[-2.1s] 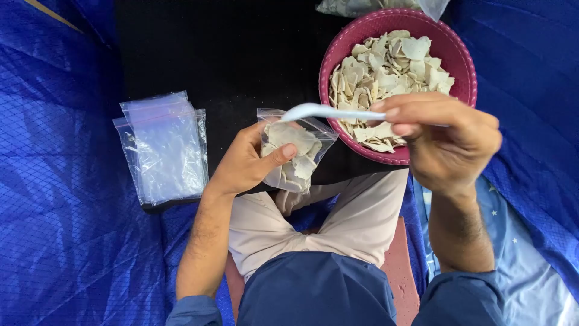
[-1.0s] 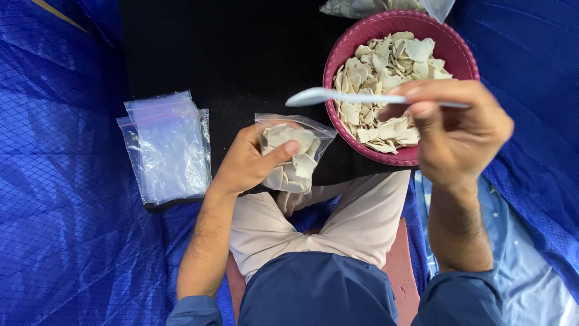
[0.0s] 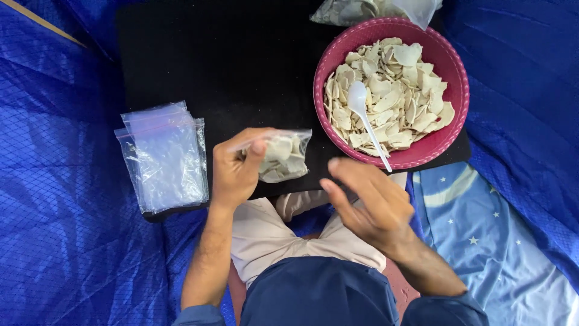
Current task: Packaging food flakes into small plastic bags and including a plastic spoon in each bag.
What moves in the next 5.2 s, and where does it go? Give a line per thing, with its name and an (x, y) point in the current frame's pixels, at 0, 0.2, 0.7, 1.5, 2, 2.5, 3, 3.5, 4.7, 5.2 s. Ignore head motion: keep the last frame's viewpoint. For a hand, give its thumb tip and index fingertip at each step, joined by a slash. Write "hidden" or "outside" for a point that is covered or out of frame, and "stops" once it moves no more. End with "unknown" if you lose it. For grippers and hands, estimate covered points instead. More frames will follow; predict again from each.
small zip bag filled with flakes: (280, 156) (275, 168) (252, 153) (258, 157) (255, 165) (253, 165) (236, 151) (257, 146) (270, 154) (267, 169)
left hand: (265, 140)/(282, 139) (262, 158)/(281, 152) (230, 151)/(230, 140) (224, 144)/(227, 139) (244, 157)/(243, 148) (243, 149)/(242, 148) (192, 140)/(201, 138) (221, 152)/(220, 149) (223, 160)/(225, 159) (225, 162)/(223, 156)
right hand: (328, 176)/(331, 167) (299, 156)/(302, 138) (275, 131)/(272, 130) (278, 129)/(279, 131) (273, 141)/(274, 142) (252, 155)/(254, 148) (250, 176)/(248, 144) (283, 133)/(285, 112) (314, 133)/(300, 120) (314, 144)/(301, 133)

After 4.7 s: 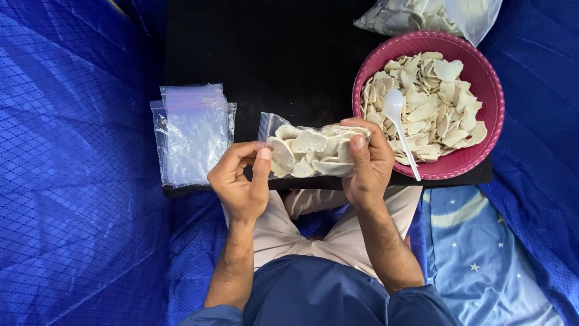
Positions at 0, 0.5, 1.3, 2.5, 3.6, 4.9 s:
small zip bag filled with flakes: (312, 149) (309, 163) (309, 162) (290, 145) (299, 152) (304, 157)
left hand: (267, 148)/(268, 148) (271, 149)/(269, 143) (269, 140)/(267, 139) (281, 132)/(288, 133) (295, 143)/(297, 140) (303, 141)/(307, 147)
right hand: (360, 136)/(346, 122) (359, 146)/(345, 134) (360, 144)/(344, 132) (303, 164)/(346, 114) (314, 145)/(315, 139) (315, 144)/(314, 146)

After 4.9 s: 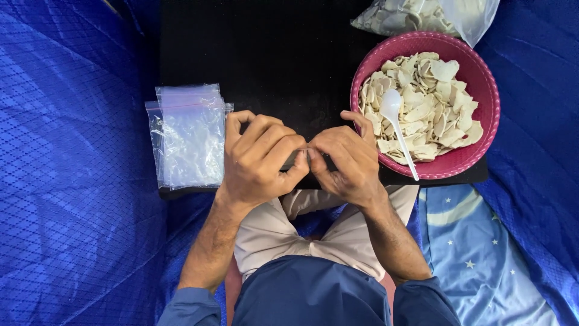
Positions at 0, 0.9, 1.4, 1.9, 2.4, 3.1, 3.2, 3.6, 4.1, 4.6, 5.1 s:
small zip bag filled with flakes: (300, 157) (303, 155) (301, 153) (300, 154) (300, 155) (301, 151) (301, 151) (292, 145) (297, 153) (296, 154) (289, 133)
left hand: (299, 141)/(304, 146) (300, 140)/(301, 147) (297, 146)/(298, 140) (293, 138)/(295, 138) (299, 142)/(298, 140) (293, 135)/(293, 134) (293, 136)/(294, 134) (282, 130)/(283, 128) (291, 135)/(288, 137) (299, 175)/(293, 139) (286, 150)/(278, 123)
right hand: (311, 144)/(310, 145) (314, 142)/(313, 143) (317, 139)/(317, 141) (309, 138)/(311, 139) (310, 139)/(310, 142) (326, 133)/(326, 132) (326, 132)/(326, 132) (304, 143)/(312, 115) (305, 138)/(307, 132) (308, 136)/(313, 114) (302, 154)/(305, 130)

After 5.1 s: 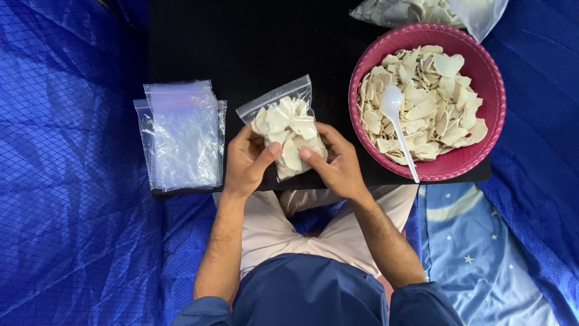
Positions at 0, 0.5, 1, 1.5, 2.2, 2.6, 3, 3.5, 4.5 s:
small zip bag filled with flakes: (286, 129) (281, 139) (290, 116) (265, 132) (282, 142) (293, 149) (293, 150) (289, 152) (302, 132)
left hand: (283, 147)/(274, 119) (265, 133)/(258, 115) (283, 138)/(255, 119) (281, 160)/(273, 126) (292, 163)/(283, 140) (300, 166)/(283, 135) (298, 170)/(279, 138) (300, 167)/(285, 140) (304, 172)/(284, 124)
right hand: (299, 151)/(303, 126) (295, 167)/(307, 126) (310, 155)/(326, 129) (293, 174)/(286, 173) (296, 165)/(305, 146) (309, 161)/(309, 143) (320, 151)/(312, 142) (306, 166)/(309, 148) (311, 152)/(327, 134)

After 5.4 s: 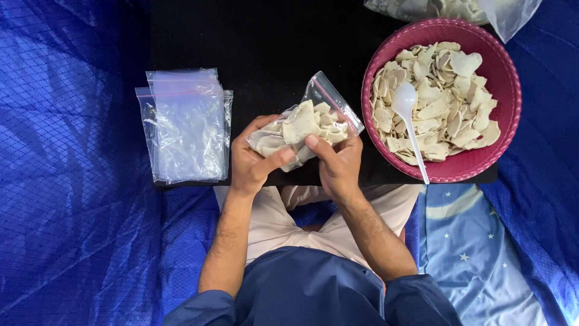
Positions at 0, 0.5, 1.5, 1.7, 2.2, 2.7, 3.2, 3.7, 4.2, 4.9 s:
small zip bag filled with flakes: (303, 127) (293, 127) (299, 124) (306, 123) (284, 112) (262, 64) (180, 6) (182, 18) (167, 23) (153, 28)
stack of empty clear zip bags: (186, 127) (186, 127) (186, 127) (186, 127) (186, 127) (186, 127) (186, 127) (186, 127) (186, 127) (177, 138)
left hand: (295, 157)/(283, 122) (282, 144)/(272, 122) (291, 140)/(277, 122) (298, 146)/(277, 110) (273, 126)/(259, 99) (220, 118)/(207, 105) (238, 120)/(203, 87) (238, 117)/(200, 80) (233, 114)/(196, 81) (206, 119)/(154, 94)
right hand: (304, 135)/(319, 113) (286, 147)/(340, 86) (302, 134)/(334, 100) (310, 127)/(348, 93) (285, 129)/(289, 116) (281, 70)/(288, 61) (193, 5)/outside (194, 11)/outside (193, 14)/(205, 24) (205, 105)/(192, 81)

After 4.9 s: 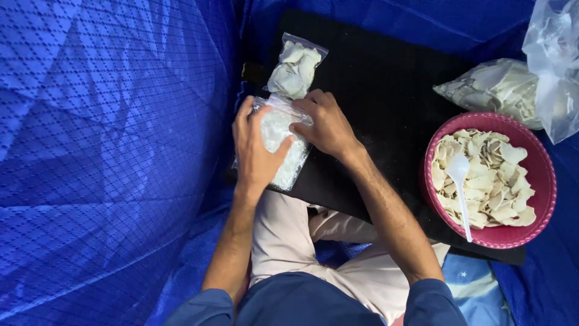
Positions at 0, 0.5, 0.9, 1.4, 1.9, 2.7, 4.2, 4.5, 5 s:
small zip bag filled with flakes: (296, 67) (296, 67) (296, 67) (296, 67) (296, 67) (296, 67) (296, 67) (307, 65) (310, 73)
stack of empty clear zip bags: (276, 145) (277, 144) (281, 142) (284, 137) (290, 139) (290, 140) (284, 152) stops
single empty clear zip bag: (279, 143) (280, 143) (284, 141) (294, 144) (368, 110) (356, 96) (357, 94) (367, 92) (364, 91)
left hand: (293, 139)/(270, 107) (272, 124)/(256, 98) (264, 117)/(263, 98) (261, 113)/(260, 96) (260, 107)/(261, 89) (273, 121)/(275, 104) (313, 132)/(284, 80) (316, 97)/(303, 53) (324, 99)/(309, 61)
right hand: (296, 128)/(294, 108) (295, 126)/(290, 106) (302, 121)/(305, 112) (305, 127)/(311, 125) (391, 78)/(377, 90) (388, 72)/(377, 82) (394, 74)/(384, 80) (405, 73)/(395, 80) (399, 74)/(391, 76)

